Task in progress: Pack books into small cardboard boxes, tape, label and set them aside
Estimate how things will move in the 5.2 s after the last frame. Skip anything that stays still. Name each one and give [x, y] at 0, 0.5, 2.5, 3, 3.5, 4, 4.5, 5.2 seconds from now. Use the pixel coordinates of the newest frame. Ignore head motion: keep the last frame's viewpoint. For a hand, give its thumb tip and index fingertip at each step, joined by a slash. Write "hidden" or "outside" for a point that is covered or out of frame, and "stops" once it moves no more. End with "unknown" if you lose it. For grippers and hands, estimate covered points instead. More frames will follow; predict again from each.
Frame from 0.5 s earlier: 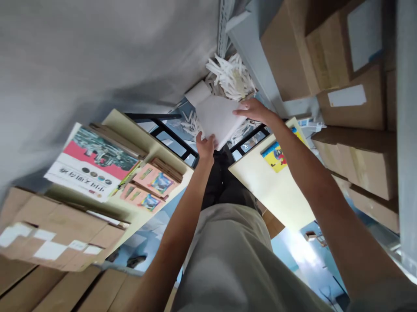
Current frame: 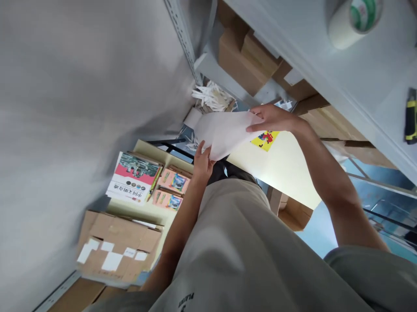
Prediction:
white foam wrapping sheet: [225, 133] [261, 152] [276, 161] [275, 162] [275, 162] [276, 159] [274, 159] [280, 160]
yellow children's book with blue spine: [266, 137] [266, 137] [266, 137] [267, 130] [325, 132] [299, 169] [286, 163] [288, 162]
left hand: [212, 144]/[204, 139] [231, 145]/[216, 135] unknown
right hand: [244, 132]/[244, 116] [292, 144]/[291, 122] [262, 148]/[263, 147] [259, 149]/[262, 152] [269, 147]/[266, 150] [303, 173]/[292, 173] [296, 171]/[293, 172] [298, 172]/[295, 175]

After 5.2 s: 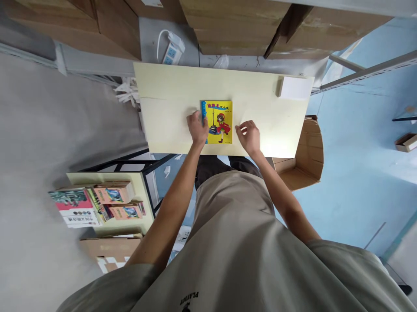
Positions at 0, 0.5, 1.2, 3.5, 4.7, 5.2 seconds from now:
white foam wrapping sheet: [195, 124] [220, 117] [220, 120] [187, 121] [237, 122] [237, 122]
yellow children's book with blue spine: [218, 119] [218, 117] [219, 121] [188, 121] [238, 122] [238, 122]
right hand: [236, 125]/[237, 130] [215, 128]/[215, 129] [225, 122]/[230, 126] [195, 123]/[202, 122] [249, 122]/[251, 118] outside

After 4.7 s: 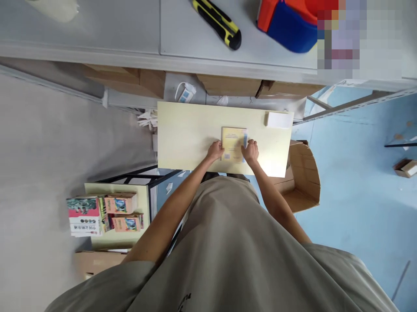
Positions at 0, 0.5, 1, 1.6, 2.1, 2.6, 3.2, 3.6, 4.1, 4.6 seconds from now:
black and yellow utility knife: [217, 21] [211, 14] [213, 28] [235, 144] [222, 138] [220, 137] [219, 149] [218, 176] [227, 151] [204, 16]
right hand: [243, 145]/[245, 142] [215, 27]/[218, 21] [219, 44]/[221, 40] [235, 149]/[239, 141] [223, 144]/[224, 134] [222, 144]/[222, 133] [221, 156]/[221, 146] [223, 180]/[219, 175] [229, 159]/[231, 144] [211, 31]/[216, 17]

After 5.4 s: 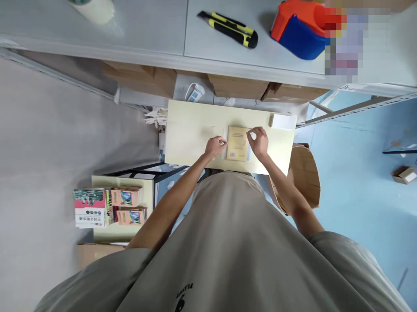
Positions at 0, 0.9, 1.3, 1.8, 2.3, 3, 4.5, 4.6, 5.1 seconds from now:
white foam wrapping sheet: [237, 143] [236, 138] [258, 133] [253, 135] [250, 135] [225, 132] [186, 122] [184, 120] [181, 125]
yellow children's book with blue spine: [238, 143] [236, 137] [258, 132] [252, 134] [250, 134] [226, 131] [186, 122] [184, 120] [181, 125]
left hand: [225, 143]/[227, 143] [225, 137]/[226, 139] [236, 130]/[243, 134] [246, 141]/[244, 132] [248, 145]/[242, 131] [209, 130]/[208, 123] [177, 132]/[177, 122] unknown
right hand: [249, 131]/[247, 131] [238, 140]/[243, 137] [267, 140]/[266, 129] [261, 137]/[264, 127] [259, 138]/[256, 147] [242, 135]/[237, 137] [176, 131]/[180, 124] [174, 129]/[180, 124] [146, 164]/[152, 149]

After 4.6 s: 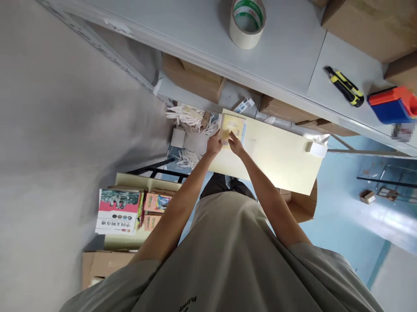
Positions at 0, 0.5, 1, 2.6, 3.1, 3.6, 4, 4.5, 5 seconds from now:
large flattened cardboard box with white labels and handwriting: [103, 267] [103, 267] [103, 267] [116, 293] [113, 286] [137, 250] [140, 235] [124, 283] [104, 298]
flattened cardboard box with one white label: hidden hidden hidden hidden [154, 301] [154, 301] [121, 286] outside outside
right hand: [225, 138]/[226, 132] [219, 175]/[212, 156] [178, 250]/[166, 228] [128, 282]/[136, 265] [134, 285]/[141, 265] [162, 248]/[170, 236] [175, 244]/[181, 239] [155, 284]/[161, 279] outside/[119, 300]

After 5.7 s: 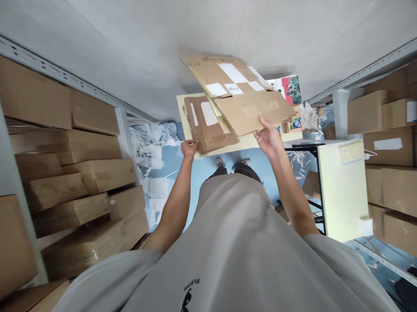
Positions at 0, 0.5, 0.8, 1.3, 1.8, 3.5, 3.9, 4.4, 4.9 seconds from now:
large flattened cardboard box with white labels and handwriting: [236, 91] [235, 90] [235, 92] [222, 109] [222, 109] [222, 109] [222, 109] [222, 109] hidden
small cardboard box with white labels: [208, 123] [208, 131] [203, 128] [170, 83] [300, 152] [369, 199] [369, 196] [373, 197] [368, 196]
left hand: [198, 142]/[195, 143] [195, 142]/[191, 142] [188, 143]/[185, 145] [146, 132]/[137, 130] [278, 138]/[269, 136] [369, 185]/[357, 182] [371, 183]/[359, 178] [365, 189]/[365, 176] [360, 183]/[362, 184]
right hand: [258, 116]/[258, 115] [250, 117]/[250, 118] [247, 122]/[247, 124] [222, 148]/[224, 150] [322, 173]/[328, 163] [389, 219]/[371, 209] [385, 212]/[369, 206] [385, 214]/[370, 211] [382, 212]/[371, 209]

